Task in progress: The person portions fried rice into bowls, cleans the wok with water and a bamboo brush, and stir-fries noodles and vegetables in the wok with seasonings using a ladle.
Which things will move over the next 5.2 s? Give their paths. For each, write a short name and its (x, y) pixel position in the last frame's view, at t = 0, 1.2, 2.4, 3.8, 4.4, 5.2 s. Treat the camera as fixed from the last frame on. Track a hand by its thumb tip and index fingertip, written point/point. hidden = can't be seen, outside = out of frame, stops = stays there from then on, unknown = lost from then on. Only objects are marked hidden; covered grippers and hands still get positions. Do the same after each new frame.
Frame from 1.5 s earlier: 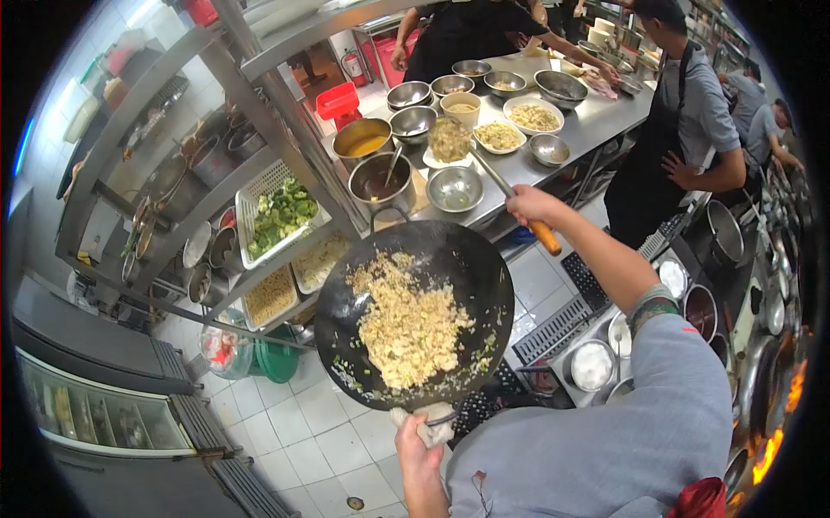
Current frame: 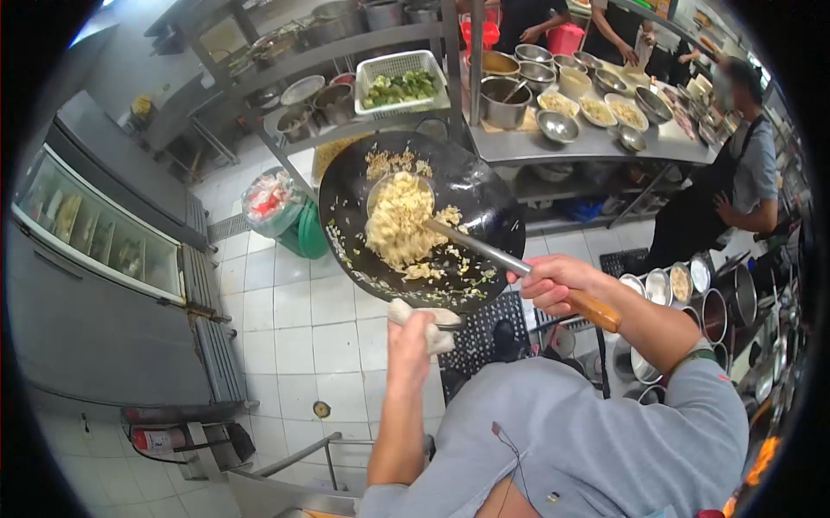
black wok: (423, 223) (567, 62) (565, 48) (423, 201) (435, 193) (481, 234)
steel ladle with wooden handle: (473, 245) (611, 25) (599, 60) (483, 201) (544, 147) (599, 269)
off-white cloth: (428, 324) (572, 94) (562, 77) (404, 277) (405, 271) (416, 310)
left hand: (431, 317)/(431, 301) (572, 85)/(570, 88) (557, 64)/(561, 68) (404, 264)/(408, 260) (407, 258)/(408, 252) (420, 308)/(432, 298)
right hand: (531, 291)/(517, 287) (614, 32)/(620, 32) (629, 85)/(626, 78) (516, 232)/(507, 229) (549, 171)/(550, 172) (545, 368)/(567, 353)

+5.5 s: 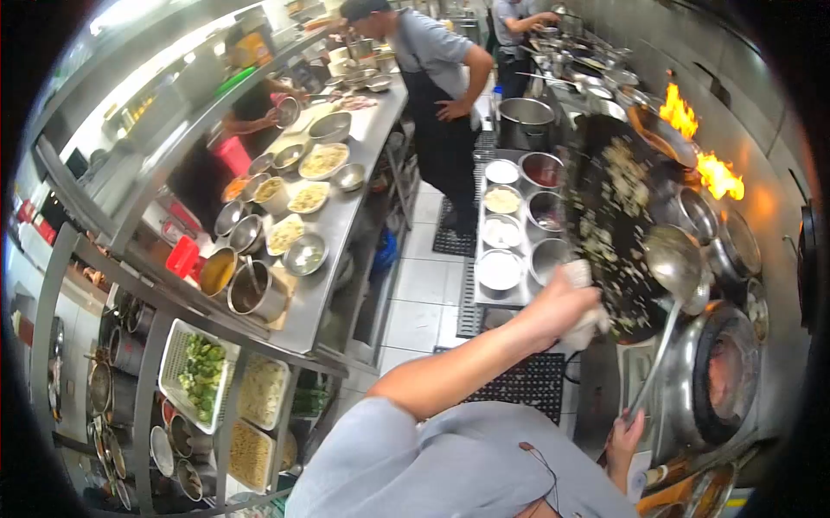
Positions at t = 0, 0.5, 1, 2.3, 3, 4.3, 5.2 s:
black wok: (615, 227) (730, 351) (732, 327) (749, 305) (749, 305) (742, 325) (747, 300)
steel ladle with wooden handle: (665, 330) (737, 401) (725, 366) (766, 285) (760, 244) (752, 386) (748, 241)
off-white cloth: (582, 304) (716, 355) (689, 322) (650, 303) (648, 312) stops
left hand: (596, 297)/(607, 287) (725, 348)/(726, 350) (704, 305)/(699, 312) (660, 309)/(656, 290) (610, 335)/(614, 320) (725, 353)/(720, 349) (726, 345)/(734, 331)
right hand: (620, 420)/(632, 407) (696, 451)/(699, 445) (712, 420)/(694, 408) (758, 312)/(755, 311) (766, 253)/(766, 257) (738, 422)/(739, 420) (747, 247)/(747, 246)

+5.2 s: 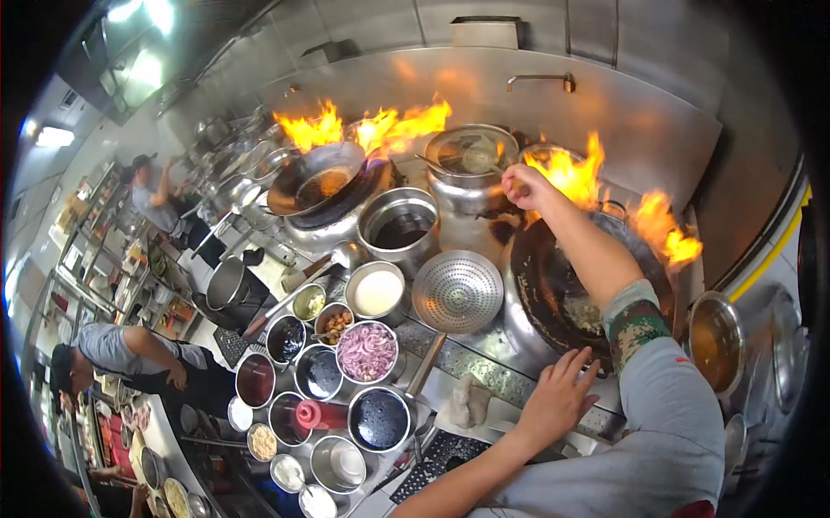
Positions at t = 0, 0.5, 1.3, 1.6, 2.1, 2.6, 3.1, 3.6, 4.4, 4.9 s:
black wok: (577, 287) (588, 286) (600, 280) stops
steel ladle with wooden handle: (499, 172) (567, 176) (586, 340) (600, 329) (575, 297) (569, 292) (563, 275) (585, 276) (553, 288) (549, 256)
bamboo wok brush: (640, 419) (640, 419) (652, 421) (647, 431) (694, 356) (635, 273) (628, 291) (642, 309) (676, 276) (688, 248)
left hand: (596, 394)/(594, 363) (594, 375)/(588, 365) (624, 351)/(630, 342) (557, 363)/(556, 362) (539, 310)/(530, 307) (547, 293)/(522, 288) (539, 280)/(524, 270) (574, 278)/(555, 264) (496, 343)/(480, 334) (495, 303)/(483, 298)
right hand: (505, 179)/(504, 179) (602, 173)/(607, 176) (646, 431)/(659, 419) (633, 446)/(645, 437) (701, 402)/(695, 380) (642, 307)/(640, 298) (645, 323)/(642, 316) (653, 336)/(651, 329) (686, 293)/(679, 291) (692, 294)/(693, 263)

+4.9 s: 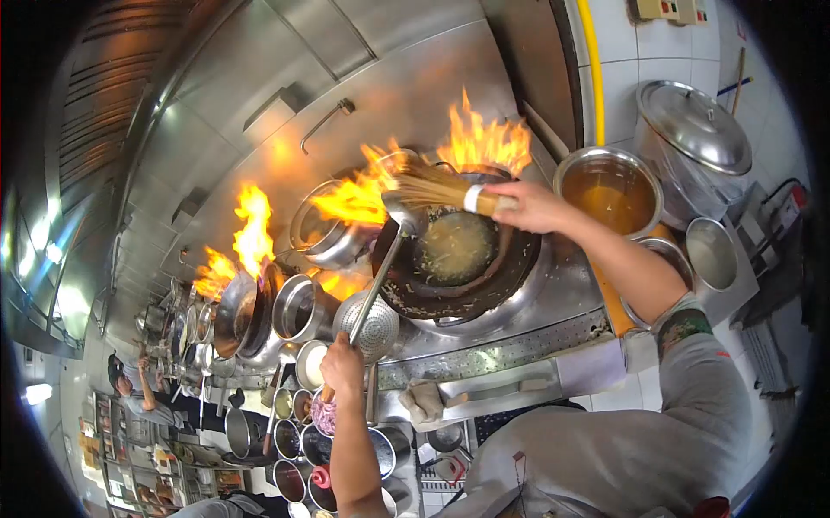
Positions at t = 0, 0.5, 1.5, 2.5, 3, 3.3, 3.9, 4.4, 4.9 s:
steel ladle with wooden handle: (379, 278) (386, 275) (387, 288) (559, 232) (600, 193) stops
bamboo wok brush: (456, 193) (491, 244) (474, 163) (556, 101) (501, 165) (455, 224) (456, 203) (434, 219) (418, 264)
left hand: (357, 342)/(347, 345) (372, 340)/(359, 340) (397, 376)/(391, 384) (593, 260)/(588, 269) (600, 304)/(587, 286) (484, 322)/(472, 323) (471, 322)/(462, 327) stops
right hand: (497, 220)/(486, 191) (518, 249)/(503, 231) (510, 178)/(498, 173) (600, 149)/(588, 117) (522, 183)/(526, 169) (492, 226)/(477, 218) (492, 204)/(474, 195) (472, 225)/(455, 216) (451, 267)/(438, 249)

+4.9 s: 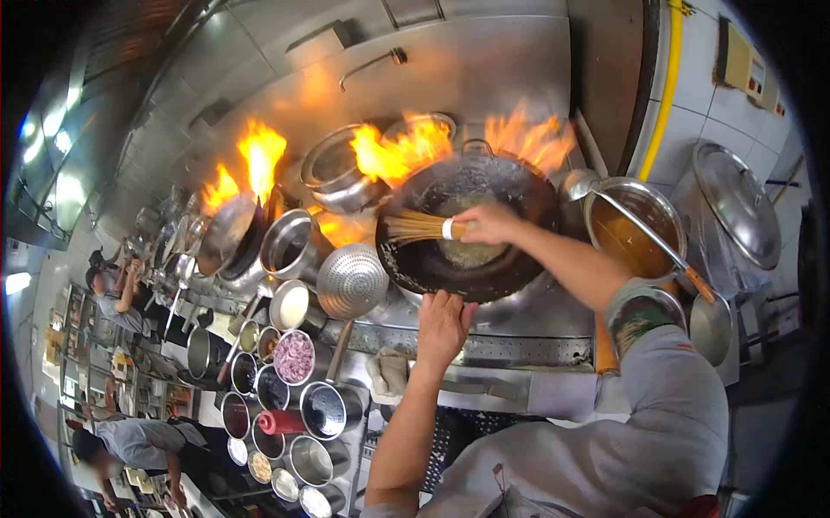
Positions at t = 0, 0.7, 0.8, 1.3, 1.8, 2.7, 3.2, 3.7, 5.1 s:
bamboo wok brush: (431, 228) (468, 265) (485, 243) (428, 263) (446, 222) (422, 222) (447, 206) (436, 257) (508, 261)
perforated steel skimmer: (351, 282) (351, 282) (351, 282) (350, 283) (311, 273) (386, 173) (322, 284) (350, 284) (351, 279)
left hand: (473, 305)/(461, 311) (468, 316)/(460, 299) (445, 332)/(435, 310) (350, 364)/(348, 363) (345, 375)/(341, 374) (374, 315)/(362, 296) (332, 372)/(332, 375) (339, 347)/(350, 351) (492, 305)/(479, 305)
right hand: (465, 241)/(456, 219) (503, 274)/(495, 258) (515, 256)/(509, 239) (466, 274)/(460, 258) (481, 236)/(477, 222) (465, 259)/(460, 227) (460, 229)/(463, 214) (470, 271)/(473, 260) (549, 265)/(538, 250)

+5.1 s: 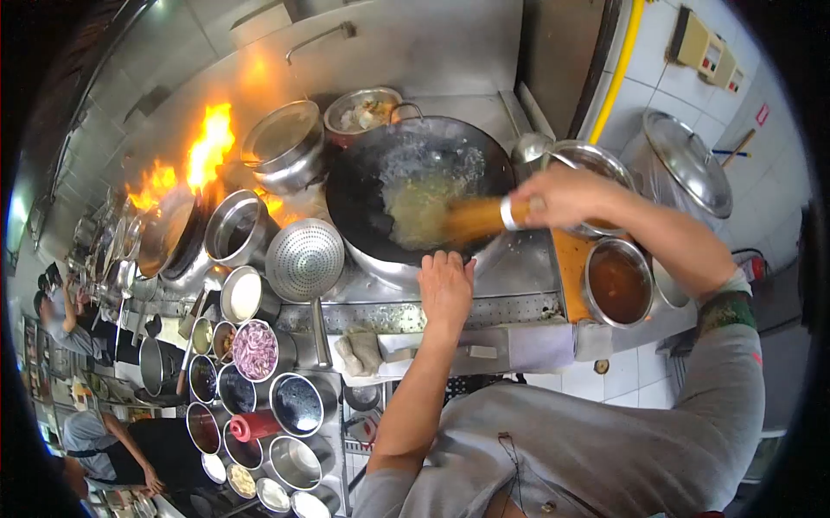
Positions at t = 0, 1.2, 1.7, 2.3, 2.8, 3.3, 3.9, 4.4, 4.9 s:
black wok: (420, 189) (420, 189) (420, 189) (422, 190) (416, 190) (297, 160) (263, 94) (301, 91) (445, 223)
off-white cloth: (358, 352) (358, 348) (408, 311) (446, 275) (408, 280) (289, 226) (253, 117) (268, 97) (437, 328)
bamboo wok brush: (490, 215) (429, 145) (415, 165) (416, 207) (560, 135) (548, 272) (531, 274) (570, 261) (559, 374)
left hand: (472, 265)/(458, 266) (360, 353)/(349, 349) (381, 298)/(404, 293) (443, 253)/(456, 253) (406, 261)/(413, 251) (289, 211)/(296, 206) (264, 111)/(248, 124) (282, 85)/(281, 90) (433, 321)/(430, 307)
right hand: (534, 215)/(519, 203) (465, 164)/(455, 150) (446, 177)/(438, 160) (454, 213)/(441, 197) (612, 183)/(601, 151) (578, 318)/(583, 294) (544, 322)/(559, 304) (575, 311)/(580, 278) (644, 243)/(650, 227)

